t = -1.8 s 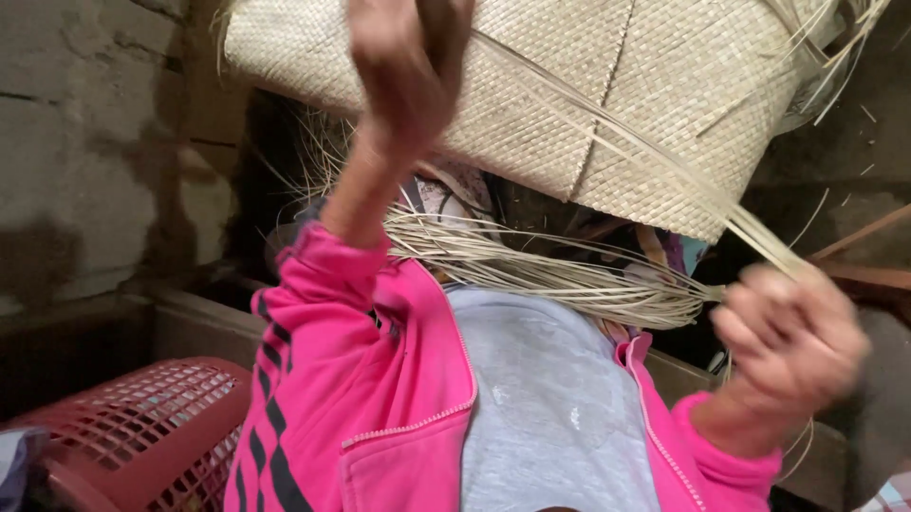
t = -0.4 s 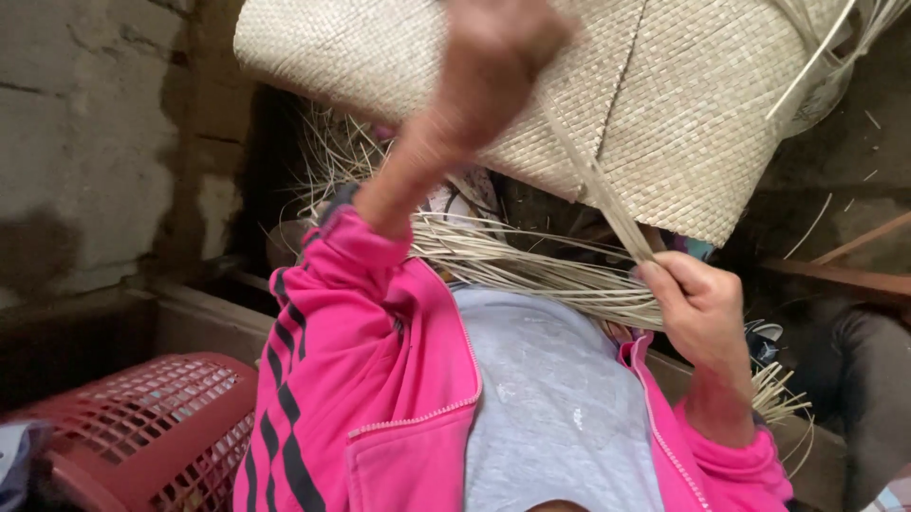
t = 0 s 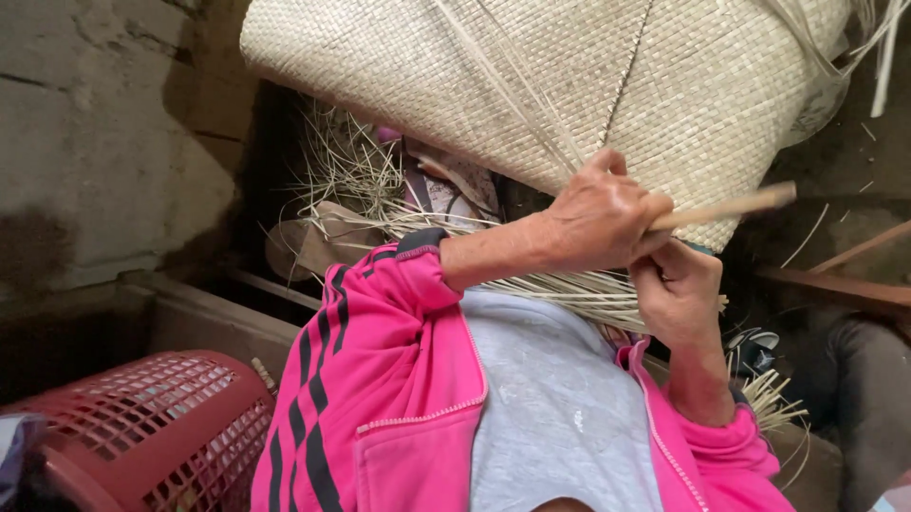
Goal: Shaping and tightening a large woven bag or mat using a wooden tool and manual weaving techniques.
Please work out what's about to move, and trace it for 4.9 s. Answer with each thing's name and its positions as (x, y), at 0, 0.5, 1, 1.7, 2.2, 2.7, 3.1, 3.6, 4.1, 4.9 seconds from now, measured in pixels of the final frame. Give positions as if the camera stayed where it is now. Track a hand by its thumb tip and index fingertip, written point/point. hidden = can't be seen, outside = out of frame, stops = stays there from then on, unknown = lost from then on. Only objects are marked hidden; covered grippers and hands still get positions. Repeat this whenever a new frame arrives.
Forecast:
flat wooden stick tool: (683, 218) hidden hidden (633, 305) (617, 326) (629, 324) (633, 128) (673, 130) stops
large bundle of dried leaf strips: (548, 284) (548, 284) (548, 284) (548, 284) (578, 323) (642, 343) (644, 322) (655, 305) (657, 307) (667, 303)
long split leaf strip: (534, 100) (636, 247) (573, 282) hidden hidden hidden hidden hidden hidden hidden
left hand: (669, 232)/(645, 223) (551, 82)/(546, 77) unknown
right hand: (637, 251)/(626, 274) (740, 417)/(737, 402) (786, 372)/(783, 369) (661, 392)/(655, 388) (709, 369)/(683, 335) (777, 346)/(766, 321) (784, 319)/(796, 275) (731, 312)/(747, 281) (738, 313)/(741, 283) (712, 315)/(740, 282)

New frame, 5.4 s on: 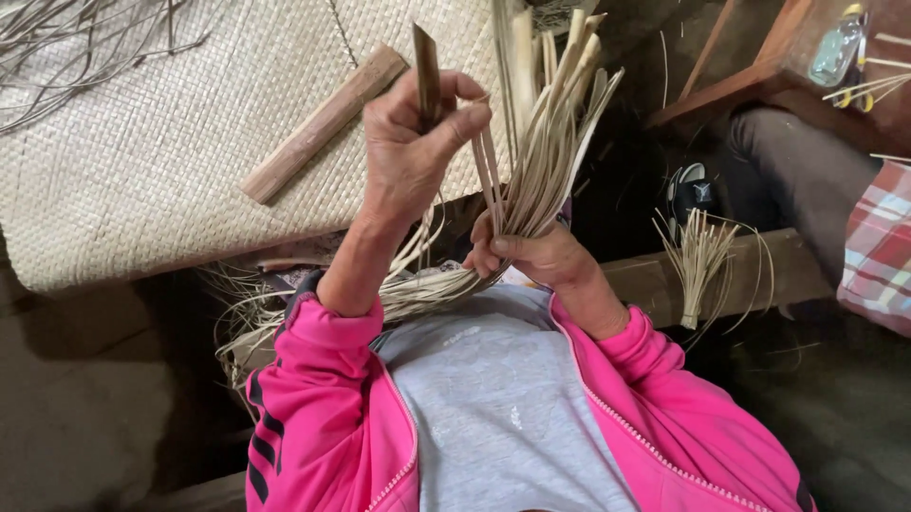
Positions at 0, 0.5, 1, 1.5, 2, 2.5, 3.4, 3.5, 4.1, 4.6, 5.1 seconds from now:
large bundle of dried leaf strips: (524, 220) (521, 214) (522, 210) (535, 214) (501, 216) (510, 200) (512, 202) (510, 201) (515, 208) (499, 217) (527, 203)
small bunch of dried leaf strips: (427, 128) (473, 162) (466, 162) (435, 148) (472, 183) (417, 164) (420, 152) (422, 151) (405, 144) (405, 128) (402, 133)
left hand: (496, 114)/(481, 93) (507, 147)/(507, 144) (496, 140)/(495, 139) (439, 112)/(451, 125) (531, 194)/(519, 184) (469, 132)/(459, 130) (431, 117)/(445, 114) (427, 114)/(439, 116) (414, 106)/(436, 105) (413, 86)/(430, 66) (395, 80)/(424, 74)
right hand: (494, 245)/(475, 237) (494, 243)/(486, 249) (505, 222)/(482, 230) (509, 223)/(498, 241) (469, 252)/(479, 252) (479, 193)/(479, 202) (499, 173)/(487, 169) (494, 178)/(482, 165) (505, 187)/(497, 203) (495, 209)/(495, 228) (522, 184)/(496, 176)

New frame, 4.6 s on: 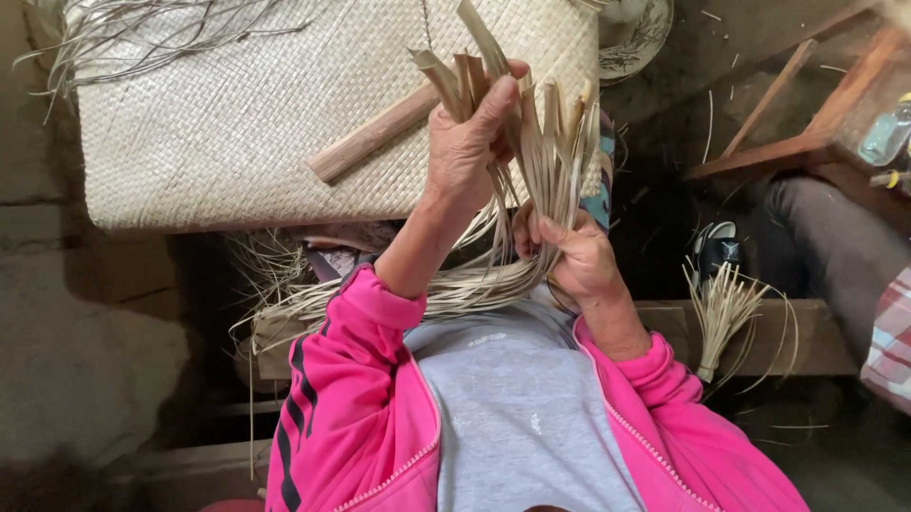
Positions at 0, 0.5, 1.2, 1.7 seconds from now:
large bundle of dried leaf strips: (548, 228) (577, 219) stops
small bunch of dried leaf strips: (481, 128) (475, 132) (468, 138) (479, 150)
left hand: (501, 89)/(516, 74) (480, 82)/(506, 81) (467, 92)/(487, 91) (514, 116)/(511, 88)
right hand: (547, 220)/(543, 238) (576, 200)/(552, 188) (575, 196)/(563, 180) (577, 188)/(565, 159)

